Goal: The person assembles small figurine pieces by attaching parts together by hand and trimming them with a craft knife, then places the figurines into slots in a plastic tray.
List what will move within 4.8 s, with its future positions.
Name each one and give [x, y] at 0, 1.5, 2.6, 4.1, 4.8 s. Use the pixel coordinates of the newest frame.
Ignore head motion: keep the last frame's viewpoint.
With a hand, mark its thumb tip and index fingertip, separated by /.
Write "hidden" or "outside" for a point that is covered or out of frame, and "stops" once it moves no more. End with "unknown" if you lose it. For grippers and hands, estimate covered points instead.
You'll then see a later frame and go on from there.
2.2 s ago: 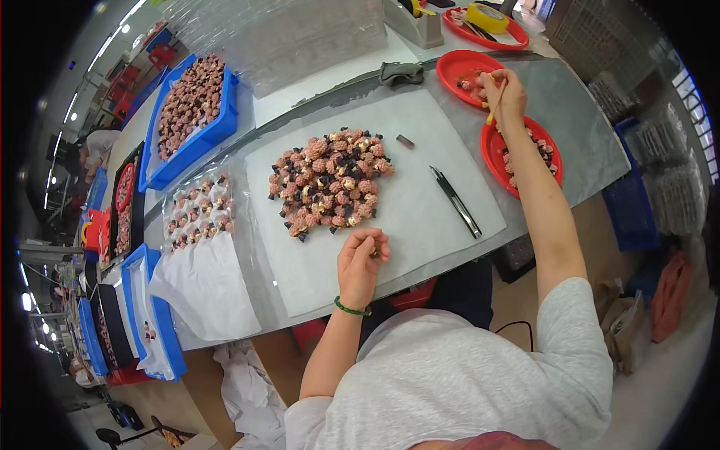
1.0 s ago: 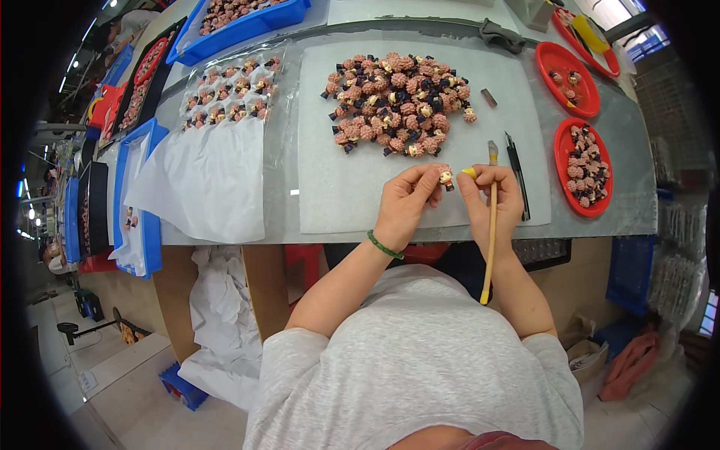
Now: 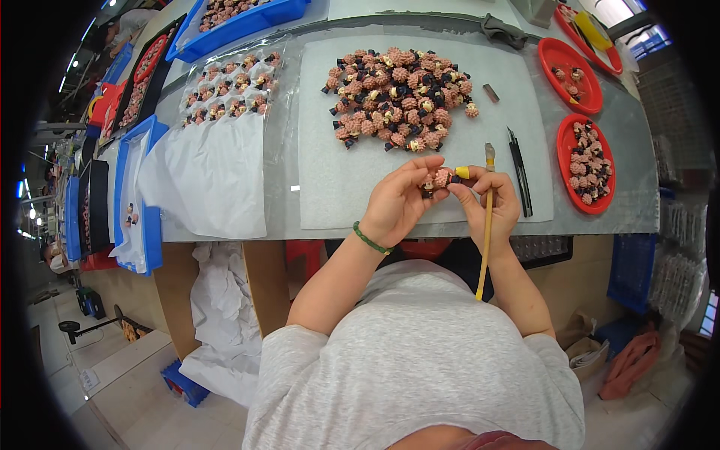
small pink and black figurine: [444, 177] [432, 175] hidden [180, 138] [180, 138]
small pink and black figurine: hidden hidden hidden [439, 157] [437, 172]
left hand: [427, 169]/[439, 157] [442, 189]/[440, 156] [193, 135]/[182, 138] [435, 160]/[440, 145] [424, 170]/[435, 155]
right hand: [453, 190]/[476, 187] [454, 182]/[471, 179] [464, 182]/[474, 182] [454, 182]/[474, 169] [443, 191]/[471, 189]

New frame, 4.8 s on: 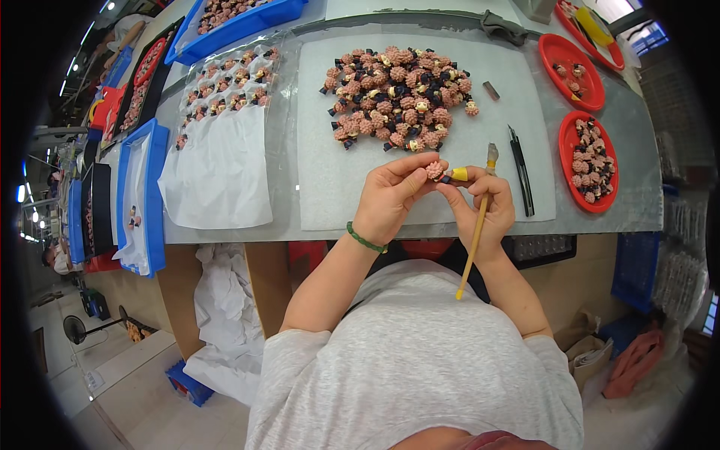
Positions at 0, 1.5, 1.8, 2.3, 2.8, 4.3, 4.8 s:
wooden-handled brush with yellow end: [479, 222] [485, 206] [492, 211] [478, 209] [480, 214] [489, 207] [489, 202]
small pink and black figurine: [436, 171] [407, 163] [407, 169] [397, 163] [404, 170] hidden hidden
small pink and black figurine: hidden [424, 172] [426, 184] [422, 163] [427, 173] hidden [188, 146]
left hand: [424, 169]/[435, 153] [431, 154]/[434, 146] [433, 161]/[436, 152] [423, 169]/[420, 149] [420, 174]/[420, 151] [210, 122]/[194, 123] [142, 99]/[197, 67]
right hand: [443, 190]/[471, 188] [446, 170]/[465, 166] [452, 176]/[471, 172] [439, 179]/[465, 168] [444, 183]/[467, 174] [459, 172]/[468, 170] [460, 168]/[468, 169]

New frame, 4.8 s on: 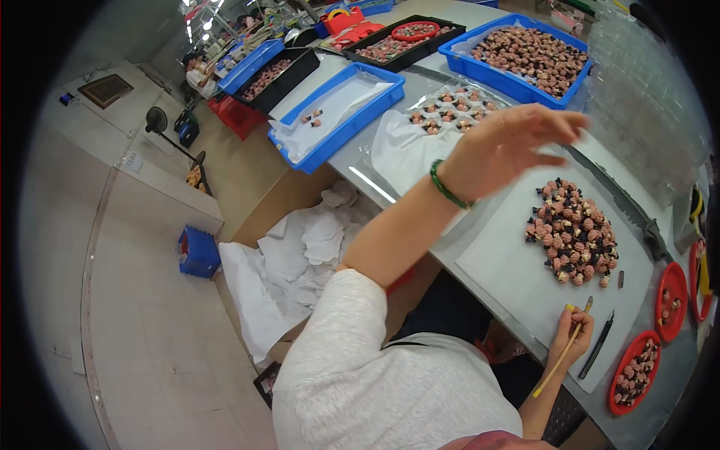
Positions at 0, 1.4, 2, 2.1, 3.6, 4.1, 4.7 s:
wooden-handled brush with yellow end: [566, 349] [587, 304] [589, 305] [588, 306] [573, 343] [563, 353] [557, 323]
left hand: [522, 107]/[561, 138] outside outside outside outside [552, 327]/[578, 314] [568, 189]/[567, 177]
right hand: [569, 312]/[572, 317] [571, 307]/[574, 312] [577, 300]/[578, 307] [577, 300]/[578, 307] [579, 301]/[581, 308] [566, 312]/[571, 317] [531, 312]/[559, 299]

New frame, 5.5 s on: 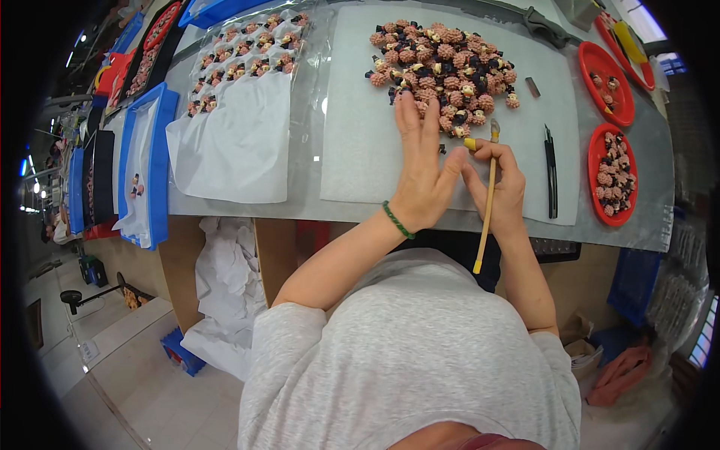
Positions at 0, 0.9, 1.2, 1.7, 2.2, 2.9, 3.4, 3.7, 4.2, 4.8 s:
wooden-handled brush with yellow end: [489, 198] [504, 206] [504, 200] [528, 160] [527, 139] stops
small pink and black figurine: hidden [457, 151] [469, 153] [454, 146] [466, 150] [424, 159] [439, 168] [432, 151] [440, 156] [452, 163]
small pink and black figurine: hidden hidden hidden hidden hidden [460, 126] [463, 143] [462, 153] [459, 162] [458, 145]
left hand: [456, 151]/[430, 102] [451, 149]/[457, 137] [457, 149]/[463, 138] [446, 144]/[450, 130] [455, 150]/[462, 134] [422, 138]/[437, 132] [447, 133]/[458, 137] [454, 143]/[463, 140] [451, 164]/[458, 145] [444, 152]/[456, 129]
right hand: [465, 165]/[480, 155] [464, 164]/[480, 158] [472, 166]/[488, 163] [545, 143]/[542, 122] [488, 160]/[493, 145] [460, 126]/[468, 116] [478, 153]/[482, 150] [474, 166]/[478, 156] [470, 175]/[489, 147] [466, 169]/[472, 140]

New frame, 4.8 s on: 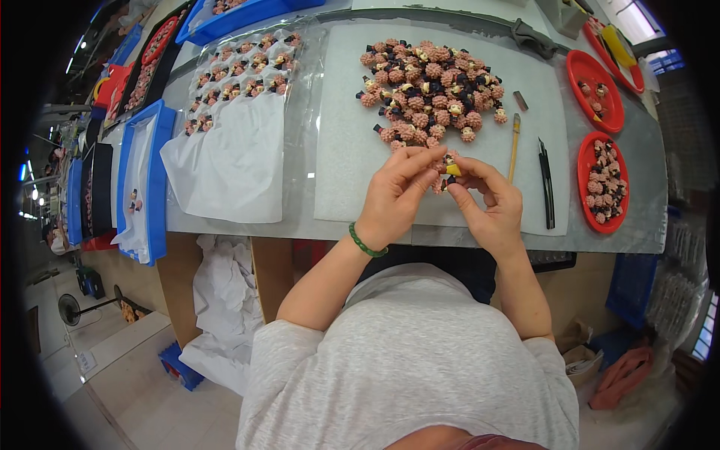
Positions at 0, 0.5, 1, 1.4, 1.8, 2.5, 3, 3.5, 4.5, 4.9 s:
small pink and black figurine: [439, 183] [402, 153] hidden hidden hidden [224, 112] stops
left hand: [432, 172]/[443, 149] [407, 172]/[401, 129] [232, 114]/[218, 101] [255, 98]/[220, 95] [275, 92]/[243, 74] [454, 271]/[472, 238] [449, 270]/[464, 243] [449, 278]/[475, 246] [446, 272]/[463, 263] [449, 267]/[464, 256]
right hand: [454, 188]/[459, 159] [459, 181]/[461, 154] [461, 181]/[462, 163] [461, 182]/[461, 166] [472, 182]/[475, 160] [446, 243]/[457, 193] [443, 251]/[445, 191] [465, 258]/[458, 179] [497, 308]/[530, 218] [489, 305]/[532, 236]

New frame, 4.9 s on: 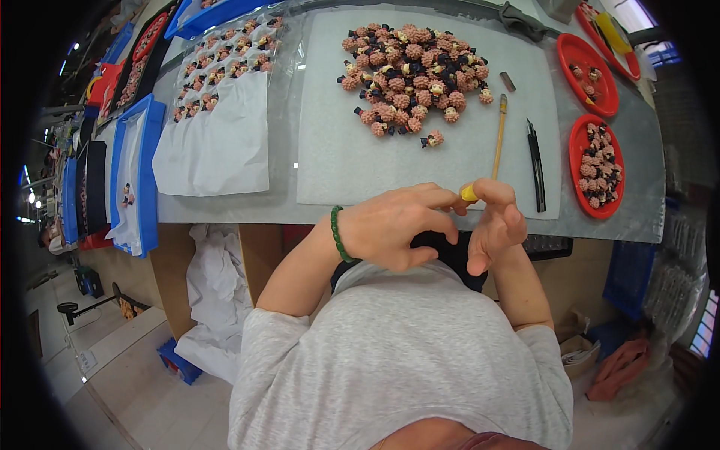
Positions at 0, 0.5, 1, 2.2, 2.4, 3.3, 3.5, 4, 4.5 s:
small pink and black figurine: [432, 139] [443, 139] [439, 156] [414, 154] [408, 153] [408, 154] [408, 154] [416, 152] hidden
small pink and black figurine: hidden hidden hidden [433, 142] [432, 150] [434, 159] [432, 158] [438, 164] [426, 151]
left hand: [433, 249]/[448, 238] [446, 147]/[445, 129] [427, 150]/[432, 139] [436, 147]/[438, 125] [436, 156]/[441, 131] [423, 156]/[431, 143] [426, 158]/[432, 140] [422, 153]/[431, 122] [430, 171]/[426, 134]
right hand: [473, 289]/[515, 213] [478, 160]/[493, 135] [440, 170]/[461, 142] [450, 152]/[450, 136] [453, 154]/[451, 140] [443, 175]/[458, 146] [443, 176]/[460, 143] [454, 171]/[457, 154] [440, 160]/[440, 149]

